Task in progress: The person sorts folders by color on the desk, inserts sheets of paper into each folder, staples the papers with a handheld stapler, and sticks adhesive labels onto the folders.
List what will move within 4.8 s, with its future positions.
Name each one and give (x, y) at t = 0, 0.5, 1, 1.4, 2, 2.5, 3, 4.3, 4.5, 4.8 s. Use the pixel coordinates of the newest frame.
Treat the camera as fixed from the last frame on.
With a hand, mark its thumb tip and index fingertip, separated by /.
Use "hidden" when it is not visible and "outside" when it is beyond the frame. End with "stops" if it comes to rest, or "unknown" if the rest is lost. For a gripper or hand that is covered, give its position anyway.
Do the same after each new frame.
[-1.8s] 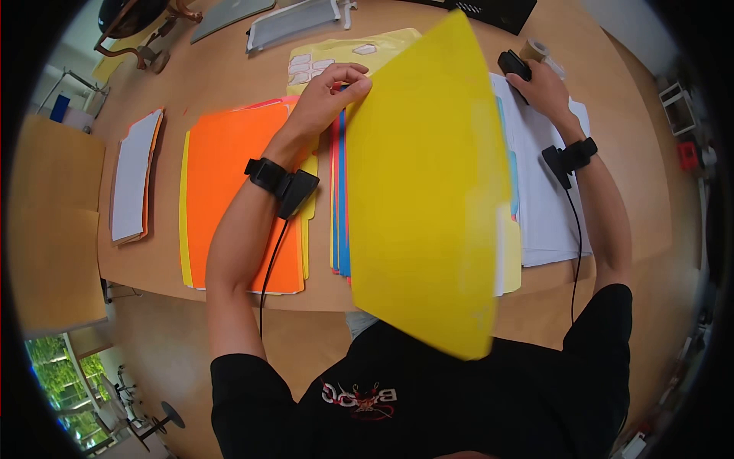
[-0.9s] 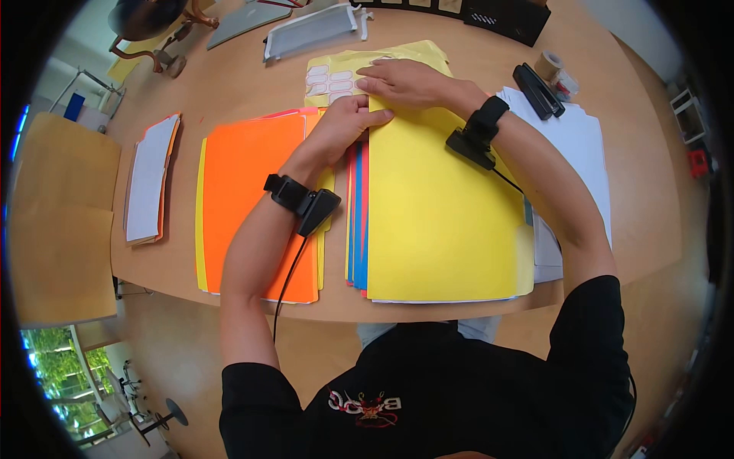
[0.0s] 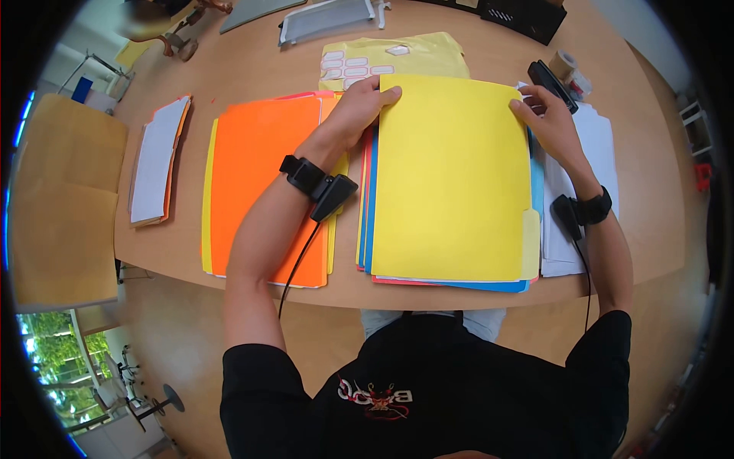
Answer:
yellow folder: (453, 178) (461, 124) (259, 196) (279, 195) (274, 185) stops
blue folder: (459, 285) (459, 285) (459, 285) (472, 184) (486, 177) (498, 189) (499, 197) (481, 203) (481, 191) (478, 189)
white paper sheet: (587, 166) (587, 166) (587, 166) (587, 166) (587, 166) (587, 166) (587, 166) (587, 166) (583, 188) (576, 182)
left hand: (402, 93)/(403, 92) (321, 50)/(330, 50) (212, 123)/(214, 125) (316, 120)/(283, 87) (400, 92)/(381, 66) (431, 112)/(436, 94) (428, 106)/(423, 105) (425, 104)/(423, 105) (416, 86)/(421, 89) (392, 64)/(406, 69)
right hand: (512, 104)/(519, 92) (529, 104)/(524, 103) (522, 113)/(521, 104) (521, 114)/(520, 106) (530, 105)/(530, 96) (531, 102)/(528, 99) (538, 103)/(530, 100) (570, 111)/(587, 98) (592, 145)/(608, 140) (594, 152)/(608, 151)

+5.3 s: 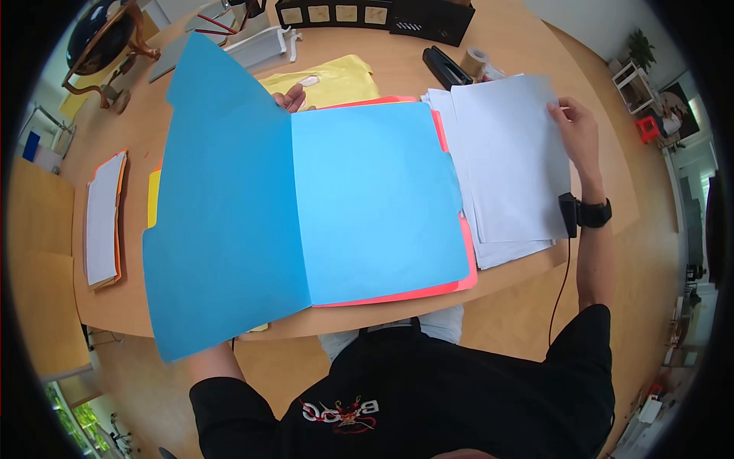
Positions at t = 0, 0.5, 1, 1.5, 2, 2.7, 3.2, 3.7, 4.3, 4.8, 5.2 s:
blue folder: (304, 207) (300, 207) (294, 211) (294, 211) (296, 208) (292, 212) (373, 209) (385, 219) (383, 215) (380, 201) (378, 195)
black stapler: (446, 67) (446, 67) (446, 67) (439, 65) (400, 40) (418, 53) (449, 76) (481, 90) stops
white paper sheet: (513, 158) (509, 125) (375, 195) (377, 202) (377, 202) (377, 202) hidden hidden hidden hidden hidden
left hand: (276, 95)/(279, 108) (272, 101)/(275, 112) (271, 105)/(273, 112) (274, 105)/(276, 112) (277, 105)/(277, 112) (265, 106)/(279, 120) (323, 110)/(318, 119) (339, 138)/(335, 123) (321, 115)/(320, 108) (308, 99)/(307, 97) (326, 110)/(319, 98)
right hand: (547, 106)/(550, 110) (563, 67)/(557, 71) (420, 120)/(422, 126) (437, 81)/(454, 65) (399, 60)/(409, 53) (417, 66)/(428, 66) (452, 89)/(467, 83) (331, 91)/(327, 84) (318, 120)/(325, 101) (405, 110)/(425, 79) (418, 105)/(420, 97)

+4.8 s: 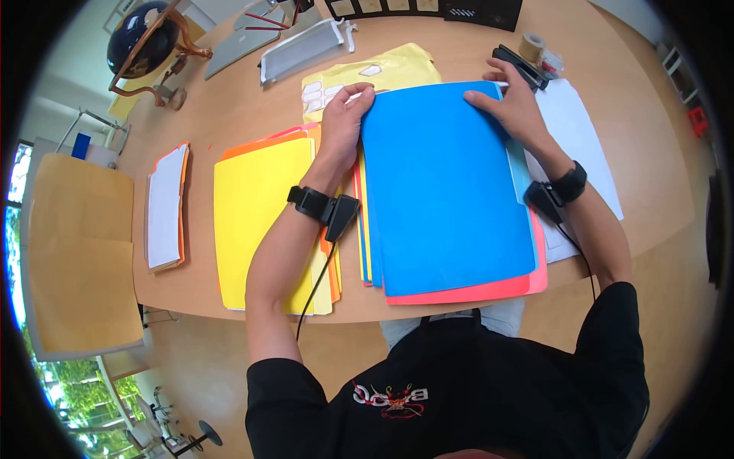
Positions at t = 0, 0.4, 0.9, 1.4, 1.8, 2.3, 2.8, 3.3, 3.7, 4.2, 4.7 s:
blue folder: (447, 189) (444, 184) (400, 144) (256, 227) (282, 226) (259, 214) stops
red folder: (482, 291) (482, 291) (482, 291) (482, 291) (482, 291) (444, 215) (452, 193) (449, 193) (451, 193) (447, 204) (450, 203)
black stapler: (522, 67) (522, 67) (522, 67) (522, 67) (522, 67) (522, 67) (522, 67) (522, 67) (522, 67) (514, 67) (495, 52)
left hand: (371, 89)/(370, 87) (390, 99)/(382, 88) (267, 42)/(285, 35) (214, 163)/(210, 167) (321, 157)/(285, 123) (396, 163)/(395, 122) (401, 122)/(396, 108) (395, 115)/(398, 98) (381, 105)/(384, 112) (384, 112)/(390, 114) (383, 111)/(391, 112)
right hand: (467, 98)/(484, 67) (480, 93)/(481, 85) (488, 100)/(484, 102) (479, 96)/(476, 102) (480, 97)/(477, 103) (480, 96)/(477, 104) (502, 80)/(487, 85) (496, 84)/(484, 90) (499, 84)/(489, 89) (525, 83)/(535, 77) (502, 68)/(516, 57)

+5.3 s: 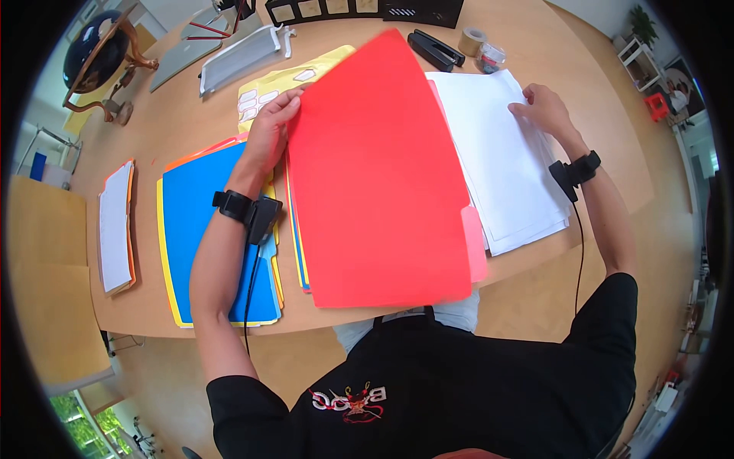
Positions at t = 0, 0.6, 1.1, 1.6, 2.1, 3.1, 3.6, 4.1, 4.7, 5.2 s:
red folder: (384, 189) (298, 196) (299, 199) (313, 205) (316, 205) (311, 205) (314, 206) (297, 203) (387, 176) (384, 184)
black stapler: (436, 50) (436, 50) (436, 50) (436, 50) (436, 50) (424, 45) (309, 68) (422, 47) (435, 56) (438, 58)
white paper sheet: (505, 158) (523, 113) (407, 178) (381, 190) (384, 191) (383, 193) (383, 193) (383, 193) hidden hidden
left hand: (296, 96)/(311, 95) (228, 173)/(237, 182) (223, 180)/(232, 188) (235, 163)/(243, 171) (244, 132)/(251, 138) (244, 113)/(254, 116) (227, 143)/(239, 146) (273, 87)/(284, 93) (302, 96)/(300, 93) (297, 94)/(289, 87)
right hand: (515, 108)/(527, 99) (546, 48)/(548, 46) (444, 83)/(441, 82) (418, 114)/(415, 112) (422, 119)/(422, 116) (432, 63)/(446, 54) (305, 83)/(320, 74) (426, 62)/(437, 50) (430, 53)/(446, 43) (417, 55)/(405, 74)

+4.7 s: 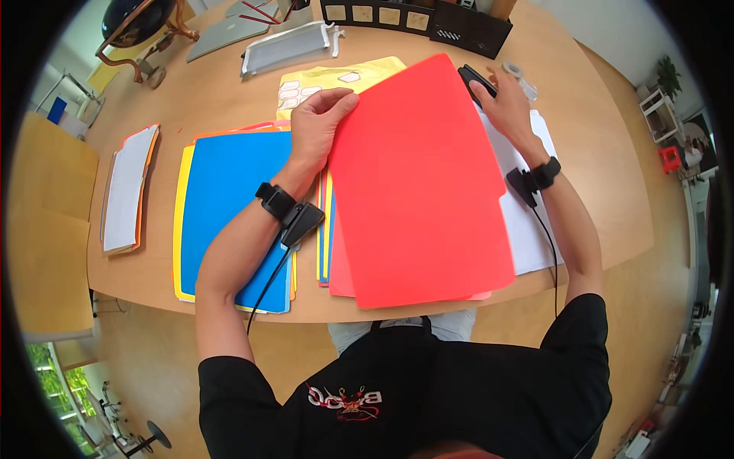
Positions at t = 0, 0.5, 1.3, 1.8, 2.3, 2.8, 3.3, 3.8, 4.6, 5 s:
red folder: (419, 189) (413, 197) (407, 192) (396, 192) (405, 194) (402, 187) (414, 194) (220, 197) (248, 213) (232, 202)
red folder: (342, 270) (342, 270) (342, 270) (342, 270) (342, 270) (342, 270) (342, 270) (342, 270) (342, 270) (417, 211)
left hand: (355, 97)/(351, 93) (350, 94)/(342, 85) (368, 130)/(375, 118) (369, 120)/(373, 108) (371, 122)/(374, 112) (365, 113)/(371, 107) (371, 117)/(372, 106) (179, 138)/(183, 132) (305, 166)/(269, 124) (372, 156)/(368, 111)
right hand: (475, 81)/(490, 74) (467, 82)/(450, 97) (336, 92)/(335, 90) (361, 110)/(380, 103) (401, 96)/(402, 96) (442, 94)/(449, 71) (476, 107)/(463, 117) (463, 121)/(460, 122) (463, 124)/(460, 125) (457, 130)/(458, 123)

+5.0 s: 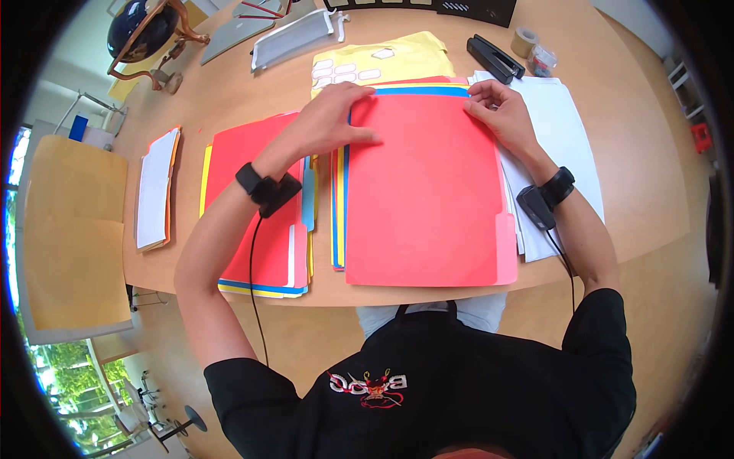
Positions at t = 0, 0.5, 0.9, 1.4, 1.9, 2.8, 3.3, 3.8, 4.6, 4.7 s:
red folder: (425, 192) (430, 187) (423, 174) (429, 177) (430, 171) (352, 180) (344, 183) (352, 178) (347, 181) (347, 180)
white paper sheet: (555, 151) (555, 151) (555, 151) (555, 151) (555, 151) (558, 150) (519, 122) (472, 143) (423, 173) (423, 175)
left hand: (378, 138)/(371, 93) (380, 123)/(370, 89) (377, 99)/(380, 86) (369, 95)/(379, 81) (350, 78)/(363, 71) (306, 85)/(311, 80) (295, 89)/(301, 83) (295, 177)/(301, 164) (317, 148)/(325, 135) (321, 150)/(328, 137)
right hand: (467, 104)/(468, 97) (480, 84)/(481, 82) (490, 76)/(474, 82) (487, 80)/(475, 86) (482, 83)/(472, 93) (589, 96)/(593, 101) (534, 59)/(530, 65) (496, 88)/(496, 92) (473, 105)/(481, 111) (482, 90)/(500, 95)

